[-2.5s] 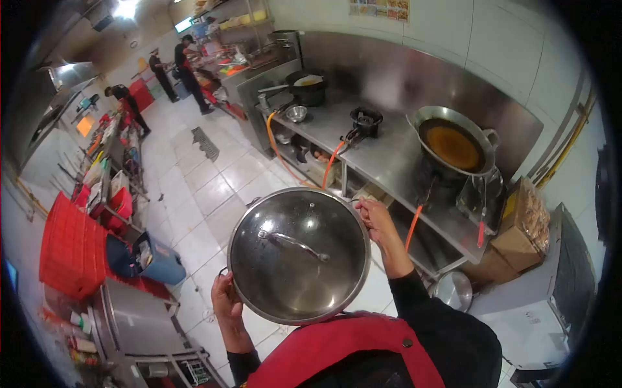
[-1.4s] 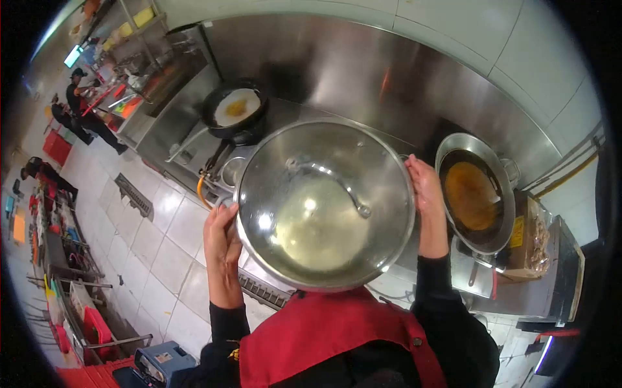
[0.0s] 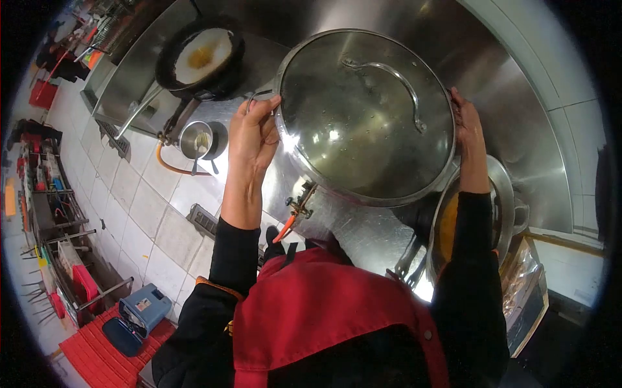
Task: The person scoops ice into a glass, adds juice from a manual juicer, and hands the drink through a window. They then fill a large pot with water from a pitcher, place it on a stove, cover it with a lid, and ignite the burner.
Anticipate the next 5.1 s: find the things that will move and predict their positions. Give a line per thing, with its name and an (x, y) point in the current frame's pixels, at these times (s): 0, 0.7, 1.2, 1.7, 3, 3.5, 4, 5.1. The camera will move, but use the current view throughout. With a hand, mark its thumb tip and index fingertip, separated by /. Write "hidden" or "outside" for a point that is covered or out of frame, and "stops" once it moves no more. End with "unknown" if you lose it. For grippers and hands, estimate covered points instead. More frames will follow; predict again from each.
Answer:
large steel pot with glass lid: (366, 118) (359, 117) (226, 150) (190, 177) (163, 152) (178, 172) (195, 163) (212, 163)
black frying pan with long steel handle: (201, 56) (201, 56) (201, 56) (201, 56) (200, 53) (197, 41) (199, 44) (226, 27)
left hand: (275, 100)/(261, 108) (262, 105)/(248, 110) (139, 133)/(132, 149) (127, 168)/(129, 183) (145, 175)/(149, 173) (149, 173)/(151, 188) stops
right hand: (453, 87)/(449, 95) (456, 89)/(444, 93) (405, 96)/(384, 105) (301, 123)/(297, 142) (137, 102)/(137, 108) (149, 90)/(154, 89) (172, 88)/(179, 83) (198, 95)/(207, 92)

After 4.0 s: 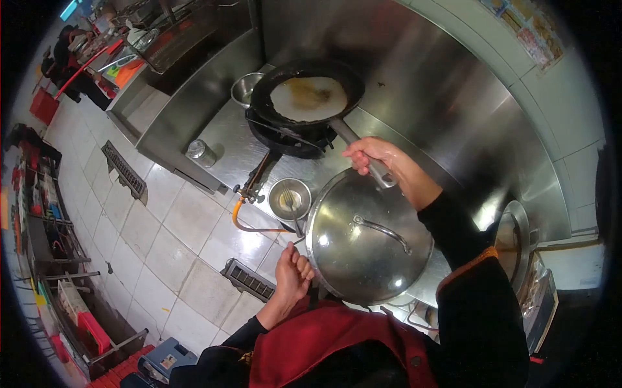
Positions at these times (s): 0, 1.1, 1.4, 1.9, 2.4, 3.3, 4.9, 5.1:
large steel pot with glass lid: (369, 236) (365, 235) (358, 233) (334, 232) (333, 232) (355, 239) (306, 73) (304, 73)
black frying pan with long steel handle: (308, 95) (356, 90) (428, 142) (439, 186) (427, 205) stops
left hand: (289, 244)/(294, 261) (291, 243)/(293, 262) (290, 238)/(295, 250) (278, 220)/(288, 220) (281, 219)/(289, 222) (280, 220)/(276, 235) (225, 33)/(224, 38) (225, 33)/(223, 37)
right hand: (343, 153)/(360, 151) (426, 182)/(431, 180) (470, 245)/(473, 241) (456, 280)/(457, 276) (441, 293)/(443, 291) (440, 224)/(430, 231) (392, 58)/(384, 61) (389, 57)/(383, 59)

